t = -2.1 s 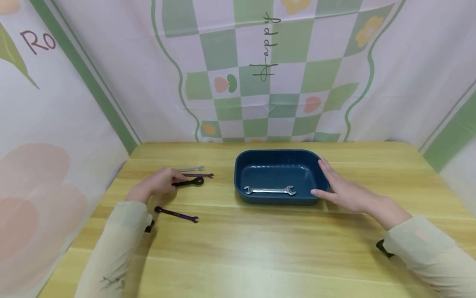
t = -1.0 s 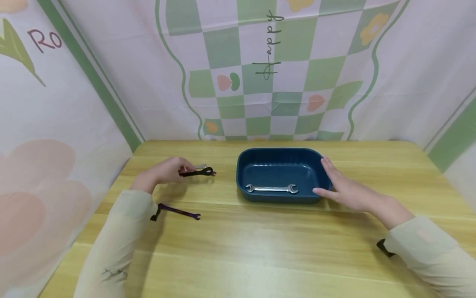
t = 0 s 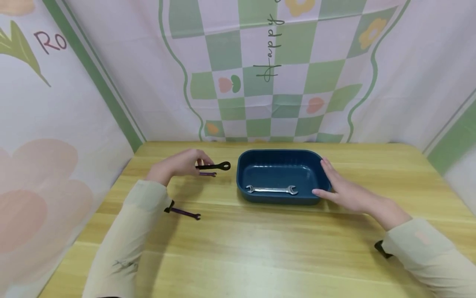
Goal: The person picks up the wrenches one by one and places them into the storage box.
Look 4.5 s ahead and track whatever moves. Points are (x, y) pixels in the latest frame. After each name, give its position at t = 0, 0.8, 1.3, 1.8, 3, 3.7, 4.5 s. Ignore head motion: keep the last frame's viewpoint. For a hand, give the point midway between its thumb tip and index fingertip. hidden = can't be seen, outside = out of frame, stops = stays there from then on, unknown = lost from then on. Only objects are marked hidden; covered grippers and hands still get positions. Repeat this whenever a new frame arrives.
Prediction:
black wrench: (203, 167) (223, 164) (234, 162) (249, 162) (280, 163) (289, 169) (286, 174)
left hand: (215, 169) (234, 166) (245, 163) (259, 163) (290, 165) (300, 171) (298, 176)

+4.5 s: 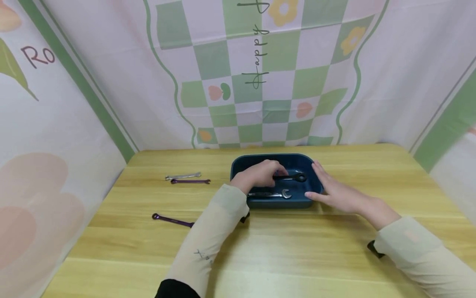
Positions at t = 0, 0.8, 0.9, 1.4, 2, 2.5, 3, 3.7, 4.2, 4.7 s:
black wrench: (278, 177) (279, 184) (279, 184) (280, 185) (280, 187) (280, 187) (279, 187) (274, 185) stops
left hand: (290, 179) (291, 186) (291, 186) (292, 188) (293, 190) (292, 188) (292, 186) (293, 182) (289, 175) (281, 169)

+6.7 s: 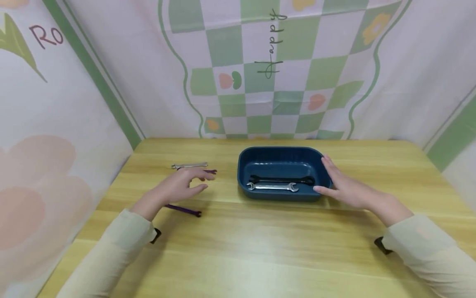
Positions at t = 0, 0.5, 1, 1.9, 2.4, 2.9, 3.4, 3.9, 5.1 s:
longer purple wrench: (181, 209) (181, 209) (180, 210) (179, 209) (181, 208) (182, 207) (181, 208) (183, 206) (197, 188)
left hand: (221, 182) (210, 197) (201, 209) (195, 209) (195, 208) (195, 209) (195, 208) (196, 206) (207, 190)

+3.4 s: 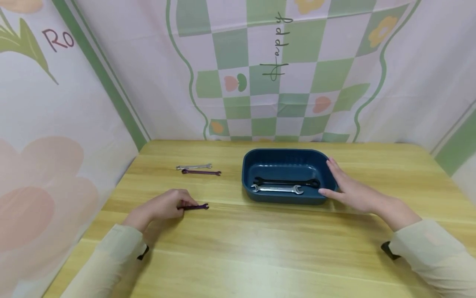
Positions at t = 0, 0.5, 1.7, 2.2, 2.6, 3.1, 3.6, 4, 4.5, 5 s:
longer purple wrench: (187, 208) (188, 207) (200, 190) (203, 177) (212, 171) (221, 169) (233, 167) (243, 167) (251, 170) (266, 169)
left hand: (200, 209) (200, 207) (211, 191) (214, 179) (223, 174) (234, 172) (244, 168) (253, 168) (262, 171) (276, 170)

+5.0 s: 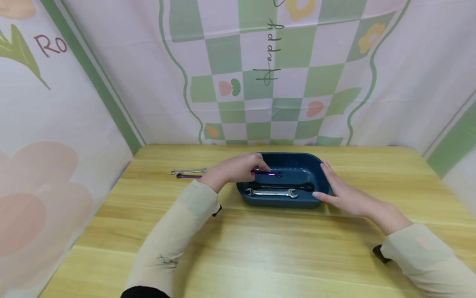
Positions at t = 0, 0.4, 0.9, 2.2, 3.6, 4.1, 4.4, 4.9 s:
longer purple wrench: (260, 172) (270, 174) (278, 172) (281, 178) (280, 180) stops
left hand: (271, 173) (281, 174) (289, 173) (293, 179) stops

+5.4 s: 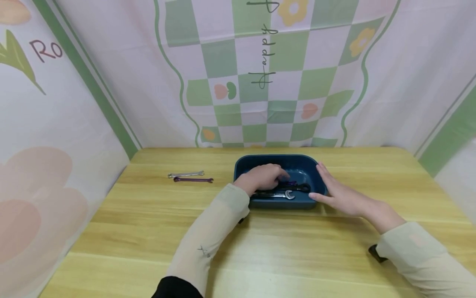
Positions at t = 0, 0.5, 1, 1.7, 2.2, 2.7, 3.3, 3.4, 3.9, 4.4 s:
left hand: (294, 179) (293, 173) (283, 170) (264, 164) (242, 163) (224, 169) (209, 176) (208, 177) stops

